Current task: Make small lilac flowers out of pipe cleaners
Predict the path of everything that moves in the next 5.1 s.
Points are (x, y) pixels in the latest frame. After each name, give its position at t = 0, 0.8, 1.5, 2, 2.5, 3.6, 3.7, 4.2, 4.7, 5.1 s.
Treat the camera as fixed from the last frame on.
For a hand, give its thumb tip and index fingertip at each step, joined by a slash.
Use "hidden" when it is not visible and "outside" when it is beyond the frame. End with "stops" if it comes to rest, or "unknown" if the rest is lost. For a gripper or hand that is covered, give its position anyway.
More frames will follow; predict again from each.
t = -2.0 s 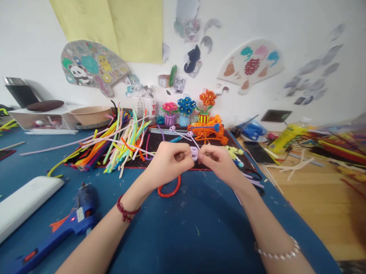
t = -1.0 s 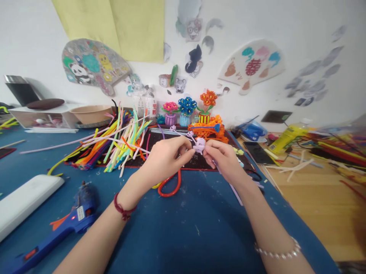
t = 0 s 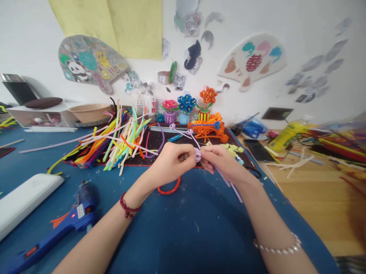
lilac pipe cleaner flower with stem: (198, 155) (194, 152) (197, 145) (193, 149) (193, 151) (193, 148) (193, 149) (197, 143) stops
left hand: (192, 158)/(186, 165) (184, 155)/(184, 159) (194, 149)/(194, 152) (194, 146)/(191, 156) (191, 152)/(187, 163) (185, 153)/(180, 162) (184, 152)/(181, 161) (190, 147)/(185, 154) (191, 147)/(192, 146) (190, 147)/(189, 150)
right hand: (197, 153)/(208, 165) (193, 154)/(204, 168) (200, 150)/(201, 162) (197, 150)/(197, 156) (197, 150)/(195, 155) (200, 151)/(198, 157) (200, 151)/(197, 158) (204, 145)/(201, 153) stops

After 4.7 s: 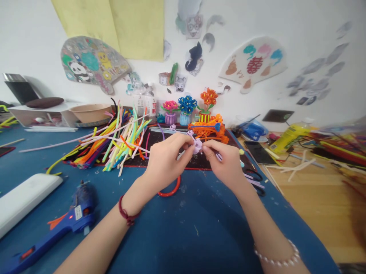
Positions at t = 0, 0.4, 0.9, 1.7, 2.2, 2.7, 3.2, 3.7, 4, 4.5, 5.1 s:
lilac pipe cleaner flower with stem: (197, 146) (196, 146) (194, 149) (195, 153) (196, 143) (194, 152) (195, 155) stops
left hand: (192, 148)/(192, 147) (191, 149)/(190, 152) (189, 152)/(186, 158) (193, 153)/(187, 162) (193, 149)/(191, 148) (196, 149)/(187, 162) (195, 154)/(187, 164) (193, 155)/(187, 163) (196, 153)/(188, 163) (198, 152)/(192, 163) (194, 153)/(184, 162)
right hand: (203, 147)/(201, 154) (204, 150)/(199, 154) (203, 152)/(198, 158) (203, 154)/(199, 160) (202, 146)/(201, 156) (198, 152)/(197, 158) (198, 154)/(199, 162) stops

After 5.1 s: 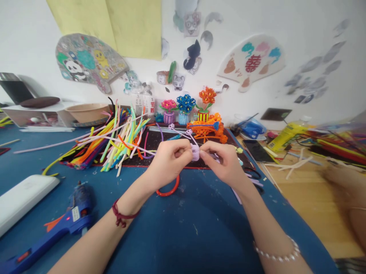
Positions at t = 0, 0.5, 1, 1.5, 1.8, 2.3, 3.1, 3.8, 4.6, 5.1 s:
lilac pipe cleaner flower with stem: (196, 153) (193, 150) (195, 147) (194, 144) (195, 141) (193, 149) (195, 153) (196, 151) (197, 146) (196, 151)
left hand: (192, 152)/(182, 161) (185, 154)/(179, 161) (185, 150)/(184, 161) (187, 146)/(182, 152) (188, 145)/(186, 148) (194, 153)/(190, 161) (192, 155)/(185, 163) (189, 151)/(185, 162) (192, 152)/(188, 158) (192, 154)/(189, 163)
right hand: (200, 153)/(200, 160) (199, 156)/(197, 161) (197, 155)/(196, 162) (199, 151)/(198, 157) (199, 145)/(198, 152) (196, 149)/(199, 158) (197, 153)/(204, 162) (198, 155)/(206, 164) (199, 148)/(203, 158) (200, 155)/(201, 160)

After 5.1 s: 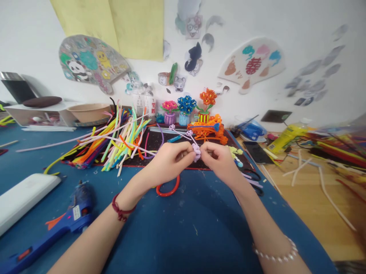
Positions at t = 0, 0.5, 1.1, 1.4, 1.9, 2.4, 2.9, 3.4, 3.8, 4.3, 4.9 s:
lilac pipe cleaner flower with stem: (196, 152) (198, 153) (195, 151) (194, 150) (199, 139) (204, 148) stops
left hand: (193, 155)/(189, 163) (192, 157)/(189, 165) (186, 156)/(185, 164) (183, 153)/(184, 159) (187, 146)/(182, 153) (207, 157)/(205, 145) (206, 161)/(198, 149) (207, 161)/(204, 143) (202, 155)/(200, 145) (207, 159)/(202, 143) (206, 157)/(199, 142)
right hand: (200, 155)/(202, 160) (200, 154)/(203, 161) (199, 154)/(203, 162) (198, 158)/(203, 166) (202, 143)/(201, 151) (198, 155)/(196, 149) (197, 161)/(200, 163) (197, 157)/(201, 162) (200, 150)/(196, 159) (202, 153)/(196, 156) (202, 151)/(200, 158)

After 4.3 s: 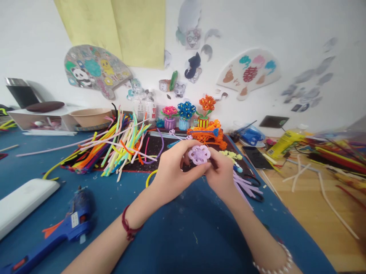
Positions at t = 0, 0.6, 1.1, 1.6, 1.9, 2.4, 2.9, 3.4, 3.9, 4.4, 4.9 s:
lilac pipe cleaner flower with stem: (199, 155) (202, 154) (192, 150) (187, 163) (190, 165) (192, 167) (200, 157) (204, 158) (206, 154) (207, 158) (213, 161)
left hand: (207, 165)/(201, 149) (206, 163)/(199, 148) (193, 153)/(192, 156) (192, 162)/(191, 165) (196, 164)/(191, 168) (198, 164)/(191, 169) (200, 173)/(200, 147) (208, 171)/(201, 153) (204, 166)/(204, 156) (208, 169)/(200, 168) (215, 184)/(211, 149)
right hand: (202, 158)/(196, 161) (202, 157)/(200, 164) (194, 156)/(191, 160) (193, 165)/(192, 171) (194, 166)/(194, 174) (195, 166)/(195, 174) (198, 162)/(193, 161) (200, 165)/(196, 159) (206, 159)/(201, 163) (201, 164)/(199, 166) (204, 161)/(206, 169)

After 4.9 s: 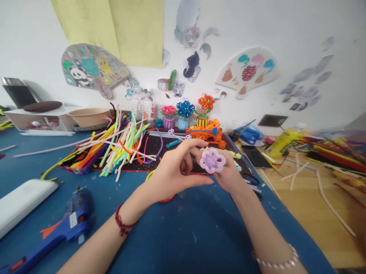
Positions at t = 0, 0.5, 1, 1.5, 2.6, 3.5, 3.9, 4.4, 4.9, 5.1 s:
lilac pipe cleaner flower with stem: (212, 161) (199, 156) (193, 152) (194, 151) (193, 151) (190, 151) stops
left hand: (214, 183)/(209, 148) (192, 157)/(195, 159) (186, 156)/(190, 157) (187, 156)/(190, 156) (189, 157)/(192, 156) (189, 155)/(184, 160) (192, 156)/(186, 163) (187, 154)/(187, 156) (182, 156)/(186, 161) (184, 157)/(186, 160)
right hand: (202, 160)/(205, 168) (203, 149)/(197, 147) (192, 162)/(192, 150) (193, 159)/(195, 153) (194, 163)/(197, 149) (193, 158)/(194, 154) (198, 158)/(197, 159) (197, 156)/(197, 153) (188, 161)/(191, 148) (185, 162)/(188, 145)

